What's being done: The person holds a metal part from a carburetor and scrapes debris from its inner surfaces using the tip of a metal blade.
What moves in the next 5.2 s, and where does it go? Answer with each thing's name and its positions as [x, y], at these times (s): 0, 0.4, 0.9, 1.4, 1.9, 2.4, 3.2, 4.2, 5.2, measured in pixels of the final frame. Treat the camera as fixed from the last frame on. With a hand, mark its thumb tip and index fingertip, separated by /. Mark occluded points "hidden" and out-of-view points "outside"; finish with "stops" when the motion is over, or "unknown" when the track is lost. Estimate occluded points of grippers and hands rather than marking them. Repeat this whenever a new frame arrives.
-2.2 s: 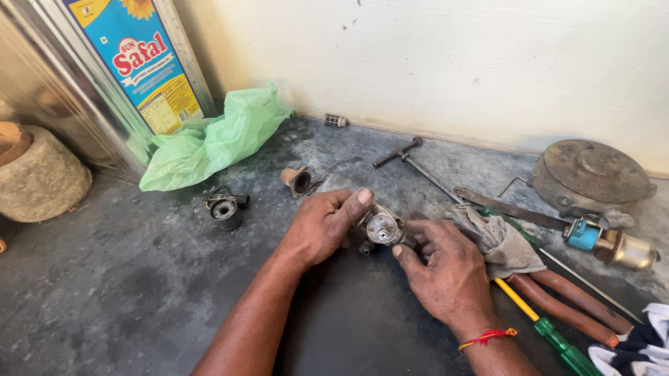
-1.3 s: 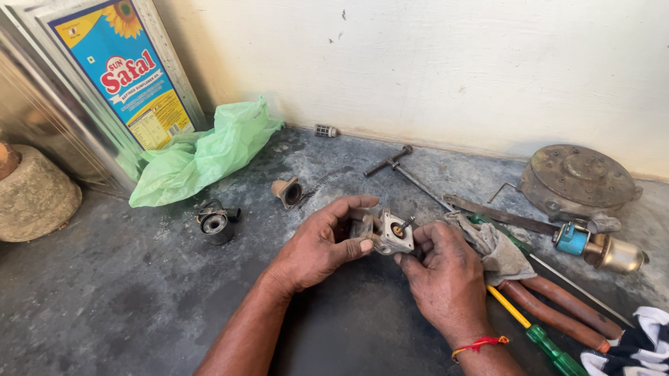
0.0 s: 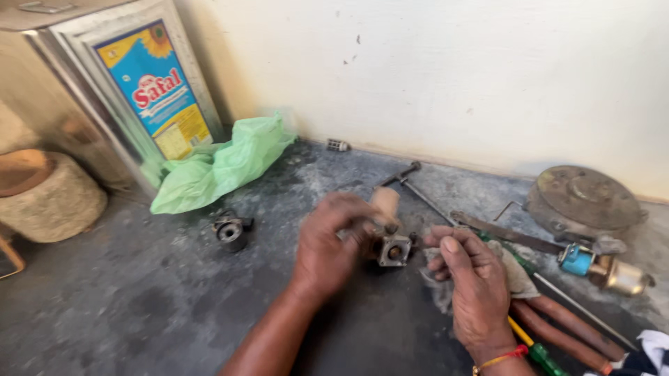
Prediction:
metal carburetor body: [390, 249] [391, 243] [392, 237] [391, 243] [390, 245] [336, 204] [331, 208] stops
beige flanged carburetor cap: [385, 207] [431, 243] [437, 243] [424, 246] [420, 248] [398, 260] [395, 254] [397, 260] [398, 266]
grey cloth rag: [512, 272] [512, 272] [512, 272] [512, 272] [512, 272] [512, 272] [512, 272] [613, 267] [608, 323]
hacksaw blade piece: hidden hidden hidden hidden hidden hidden hidden [440, 255] [480, 288]
left hand: [365, 230]/[371, 215] [404, 262]/[420, 245] [384, 265]/[381, 218] [392, 274]/[388, 228] [389, 273]/[385, 229] [338, 227]/[320, 188] [393, 277]/[391, 231] [399, 283]/[394, 247] [398, 299]/[391, 257]
right hand: [448, 243]/[436, 235] [436, 255]/[432, 228] [437, 254]/[452, 232] [420, 257]/[434, 236] [416, 259]/[432, 239] [401, 274]/[408, 248] [414, 268]/[419, 231] [643, 274]/[653, 271] [444, 250]/[450, 237]

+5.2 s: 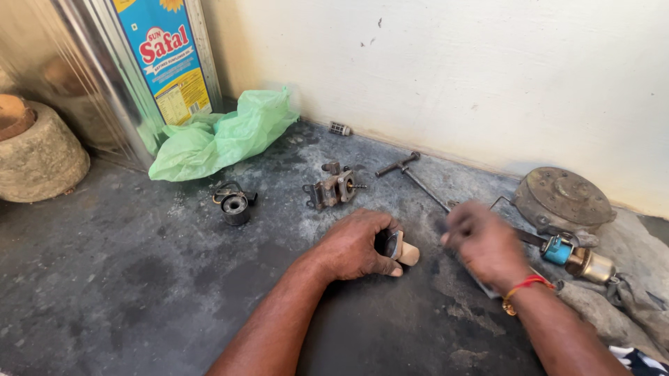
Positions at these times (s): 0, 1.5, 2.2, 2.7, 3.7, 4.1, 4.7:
hacksaw blade piece: [476, 274] [444, 201] [430, 198] [430, 197] [439, 204] [436, 203] [439, 198]
right hand: [440, 239]/[445, 228] [423, 224]/[430, 214] [416, 225]/[419, 217] [415, 230]/[419, 220] [422, 228]/[427, 220] stops

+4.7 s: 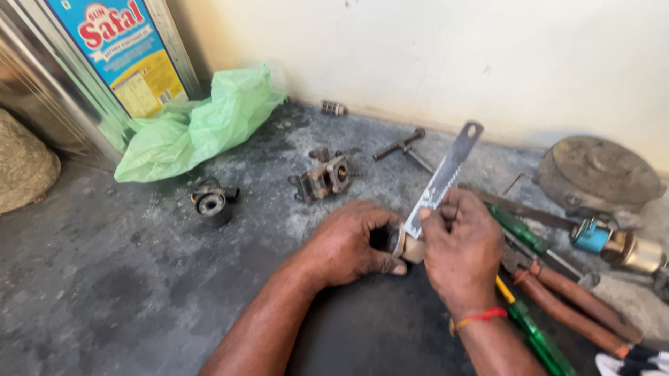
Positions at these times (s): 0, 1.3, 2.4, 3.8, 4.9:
hacksaw blade piece: [443, 179] [433, 187] [429, 190] [428, 188] [434, 183]
right hand: [424, 213]/[430, 201] [416, 225]/[418, 208] stops

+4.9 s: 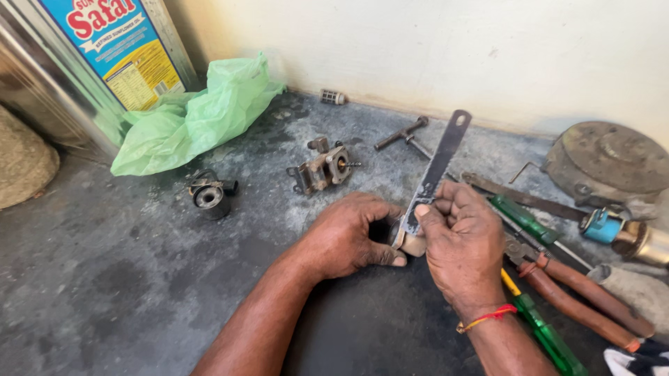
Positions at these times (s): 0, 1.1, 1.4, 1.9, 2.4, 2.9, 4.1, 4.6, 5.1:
beige flanged carburetor cap: [410, 241] [407, 234] [410, 238] [398, 239] [396, 230] [394, 221] [386, 225] stops
hacksaw blade piece: [437, 171] [468, 180] [482, 182] [483, 193] [490, 227] [481, 220] [469, 186] [464, 175] [448, 178]
left hand: [404, 269]/[406, 221] [400, 265]/[403, 216] [405, 268]/[405, 209] [389, 250]/[409, 211] [408, 268]/[392, 222] [401, 250]/[384, 197] [389, 227]/[392, 207] stops
right hand: [418, 214]/[420, 196] [439, 207]/[448, 198] [445, 211]/[456, 202] [453, 205]/[455, 197] [453, 201]/[461, 191] [459, 194]/[460, 184] [460, 187]/[450, 198] [425, 199]/[440, 179] [416, 206]/[425, 191]

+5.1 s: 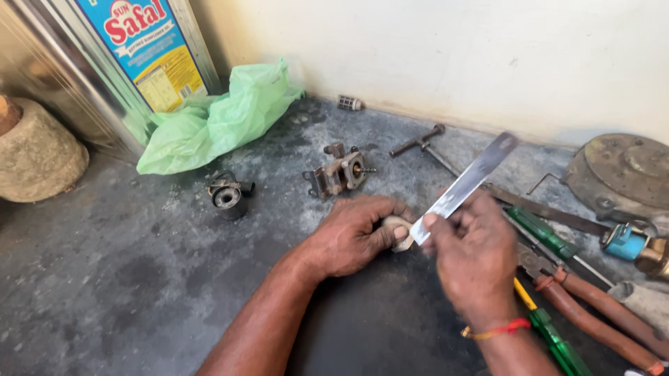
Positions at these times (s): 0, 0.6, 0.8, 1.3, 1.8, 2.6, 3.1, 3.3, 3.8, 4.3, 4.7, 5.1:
hacksaw blade piece: [464, 188] [465, 196] [478, 184] [472, 185] [465, 202] [500, 186] [482, 179] [478, 180] [471, 192] [482, 188] [454, 195] [469, 180]
left hand: [405, 234]/[410, 219] [406, 232]/[411, 218] [405, 234]/[409, 221] [405, 232]/[410, 222] [407, 229]/[412, 218] [403, 228]/[408, 213] [403, 229]/[405, 214] [403, 226]/[404, 214] [403, 223]/[397, 214] [402, 213]/[387, 224] [400, 210]/[383, 221] [401, 215]/[376, 228]
right hand: [431, 214]/[441, 199] [430, 220]/[442, 204] [435, 212]/[447, 203] [433, 214]/[444, 204] [428, 222]/[438, 210] [454, 207]/[472, 189] [440, 210]/[447, 206] [432, 214]/[439, 213] [431, 222]/[436, 218] [436, 215]/[441, 211] [419, 224]/[425, 224] [422, 223]/[428, 228]

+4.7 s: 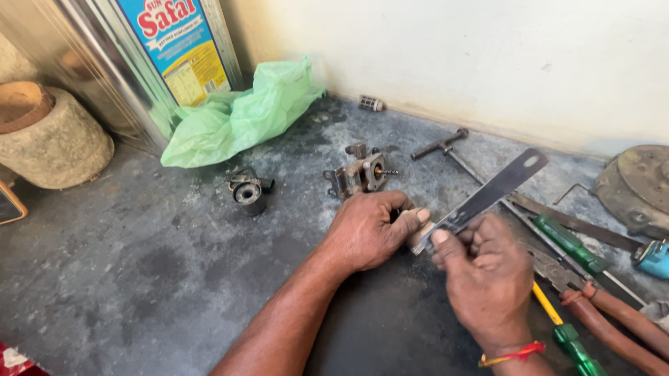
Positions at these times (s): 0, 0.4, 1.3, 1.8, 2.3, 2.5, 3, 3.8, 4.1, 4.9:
hacksaw blade piece: [484, 198] [500, 184] [505, 192] [507, 189] [499, 186] [493, 184] [484, 184] [478, 186] stops
right hand: [444, 227]/[452, 227] [447, 226]/[453, 231] [460, 220]/[463, 220] [457, 216]/[463, 218] [453, 215]/[462, 225] [448, 216]/[451, 220] [444, 218]/[447, 223] [443, 217]/[444, 217] [440, 221]/[440, 221] [442, 225]/[442, 227]

